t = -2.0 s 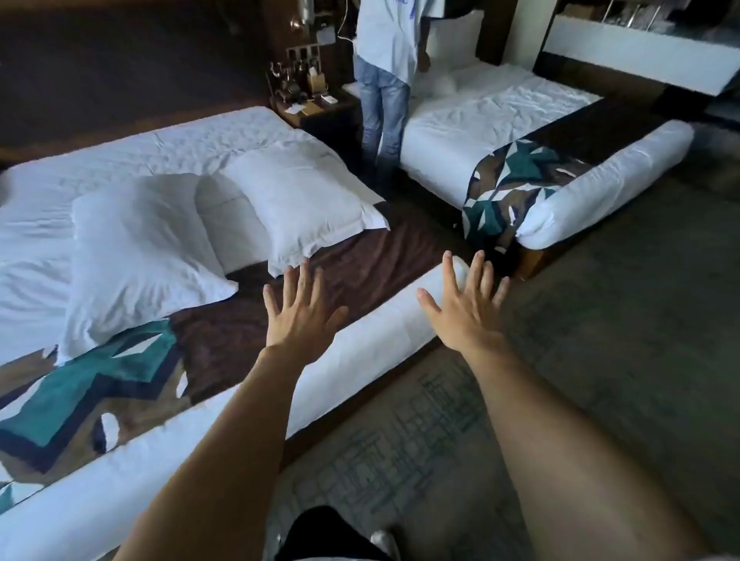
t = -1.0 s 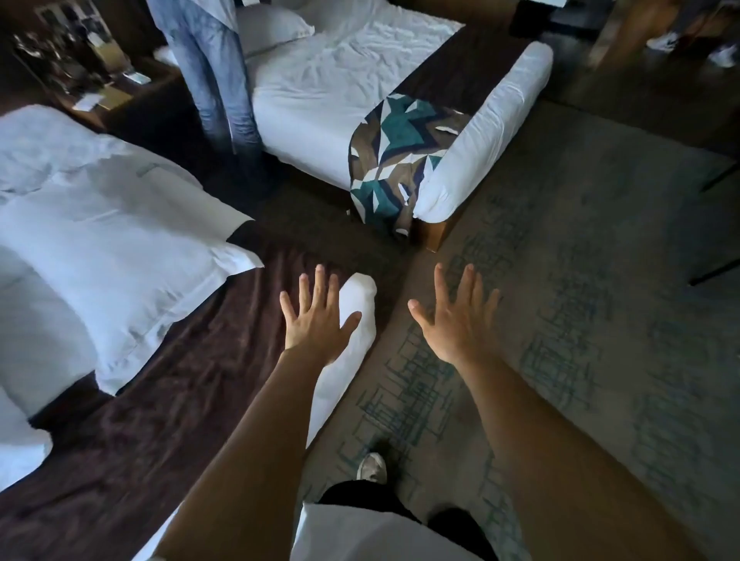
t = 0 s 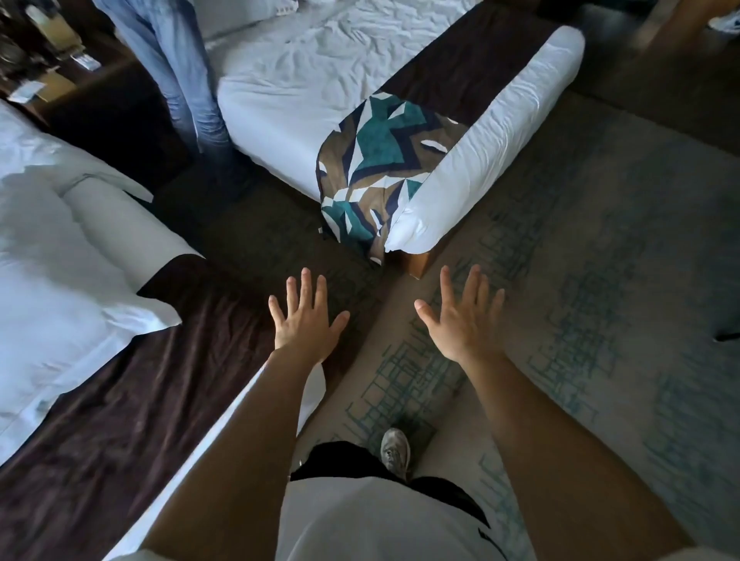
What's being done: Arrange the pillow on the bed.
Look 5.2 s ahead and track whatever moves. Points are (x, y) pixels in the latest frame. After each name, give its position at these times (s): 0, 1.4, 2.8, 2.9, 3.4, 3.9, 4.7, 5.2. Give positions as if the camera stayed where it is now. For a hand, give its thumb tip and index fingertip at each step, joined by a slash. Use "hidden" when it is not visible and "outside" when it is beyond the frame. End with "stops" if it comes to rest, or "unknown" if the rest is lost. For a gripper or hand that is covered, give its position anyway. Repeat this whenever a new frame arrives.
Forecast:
white pillow: (52, 301) (52, 301) (52, 301) (52, 301) (52, 301) (30, 289) (30, 278) (10, 280)
left hand: (346, 310)/(318, 276) (254, 188)/(227, 183) (32, 211)/(5, 237) (18, 212)/outside outside outside (4, 284)/outside outside
right hand: (420, 300)/(449, 266) (282, 159)/(294, 144) (50, 166)/(35, 158) (38, 176)/(26, 171) outside outside (0, 269)/outside outside

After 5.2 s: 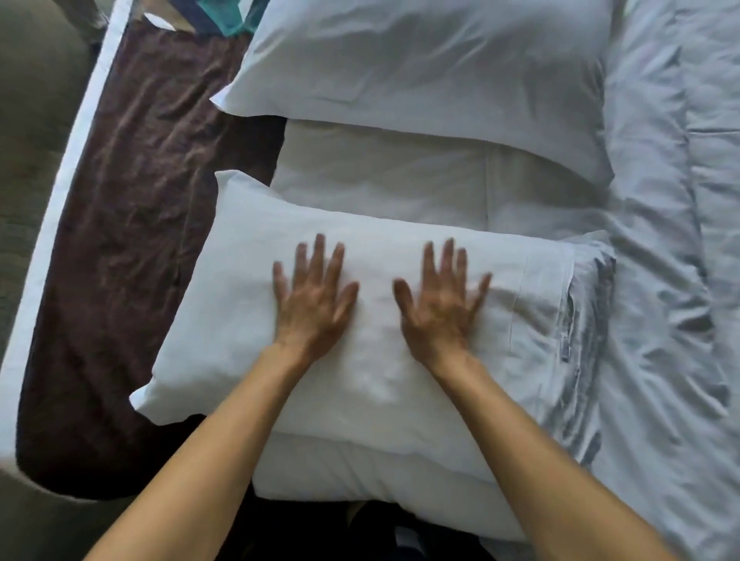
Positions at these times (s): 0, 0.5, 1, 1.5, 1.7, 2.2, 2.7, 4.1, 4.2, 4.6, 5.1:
white pillow: (387, 330) (400, 336) (380, 327) (376, 327) (376, 327) (413, 342) (410, 347) outside outside outside outside
left hand: (349, 284)/(338, 245) (309, 223)/(299, 209) (349, 362)/(334, 306) (184, 393)/(146, 368) (314, 298)/(299, 258) (313, 217)/(306, 213) (306, 236)/(285, 233) (52, 541)/(71, 510) (63, 525)/(45, 533) (29, 503)/outside (5, 542)/(0, 504)
right hand: (400, 277)/(428, 248) (503, 258)/(523, 248) (332, 352)/(354, 307) (531, 472)/(567, 428) (417, 315)/(446, 275) (505, 241)/(519, 241) (518, 257)/(526, 261) outside outside outside outside

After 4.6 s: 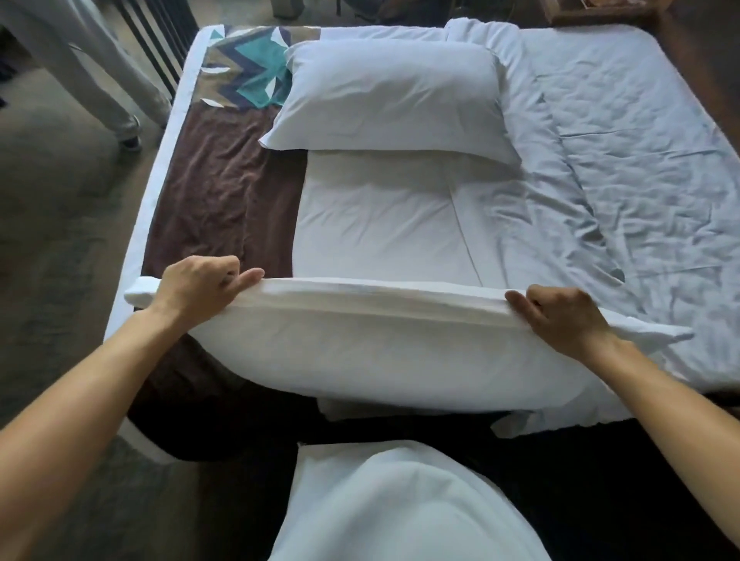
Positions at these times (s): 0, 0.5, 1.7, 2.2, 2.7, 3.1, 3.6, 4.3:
white pillow: (399, 341) (394, 337) (408, 328) (483, 294) (567, 237) (680, 224) outside outside
left hand: (259, 273)/(217, 289) (259, 278)/(244, 276) (278, 259)/(275, 236) (378, 187)/(374, 166) (508, 77)/(504, 60) (648, 59)/(636, 51) outside outside
right hand: (512, 293)/(544, 315) (560, 294)/(570, 280) (579, 311)/(590, 294) (705, 286)/(699, 277) outside outside outside outside

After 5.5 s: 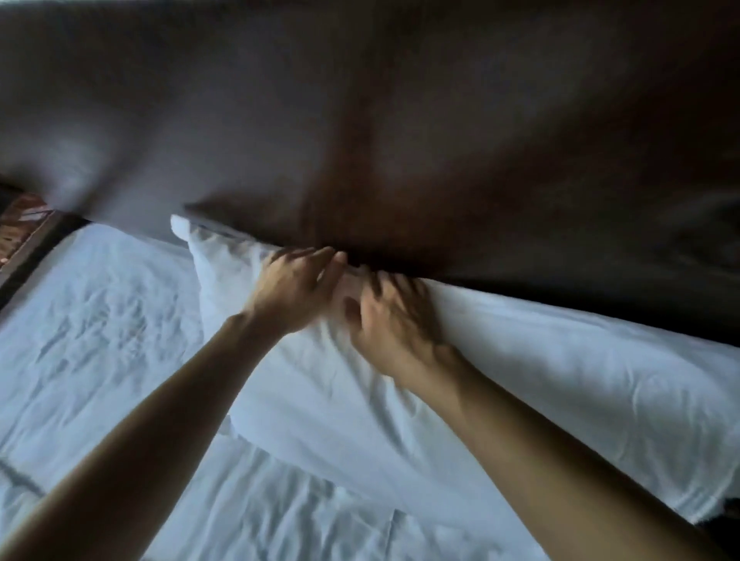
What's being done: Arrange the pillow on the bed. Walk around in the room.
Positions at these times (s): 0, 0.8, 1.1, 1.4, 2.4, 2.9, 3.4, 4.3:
white pillow: (451, 387) (416, 381) (438, 401) (470, 484) (470, 484) (470, 484) hidden hidden
left hand: (330, 256)/(321, 278) (366, 295)/(357, 280) (374, 406)/(349, 349) outside unknown
right hand: (353, 302)/(371, 285) outside outside outside/(701, 497) unknown

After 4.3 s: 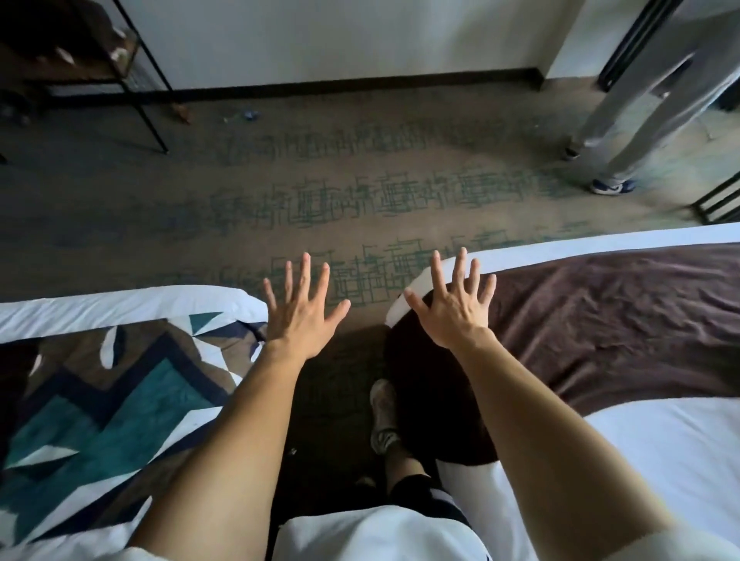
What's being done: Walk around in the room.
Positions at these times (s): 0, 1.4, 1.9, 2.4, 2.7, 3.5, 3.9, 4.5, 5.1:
left hand: (345, 300)/(322, 263) (396, 109)/(390, 96) (433, 92)/(431, 82) (526, 85)/(526, 75) (572, 85)/(576, 76) (677, 69)/(686, 65) (719, 79)/(729, 76) outside outside
right hand: (409, 288)/(438, 253) (434, 114)/(459, 110) (473, 99)/(499, 101) (546, 89)/(571, 96) (589, 90)/(614, 104) (696, 87)/(725, 102) outside outside outside

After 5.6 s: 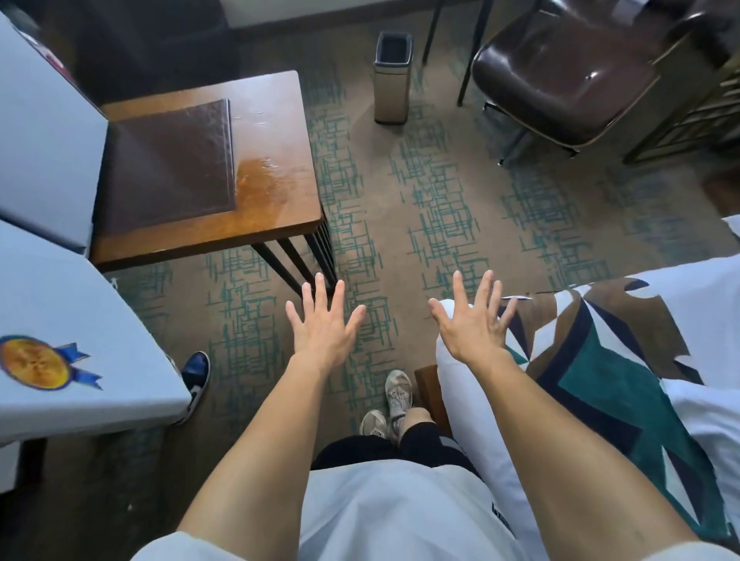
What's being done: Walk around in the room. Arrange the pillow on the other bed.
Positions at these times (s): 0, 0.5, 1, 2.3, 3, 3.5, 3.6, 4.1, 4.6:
left hand: (359, 305)/(337, 280) (390, 219)/(369, 201) (443, 137)/(431, 120) (695, 93)/(702, 81) outside outside outside outside outside
right hand: (436, 299)/(462, 272) (458, 206)/(483, 187) (493, 149)/(523, 140) (714, 126)/outside outside outside outside outside outside

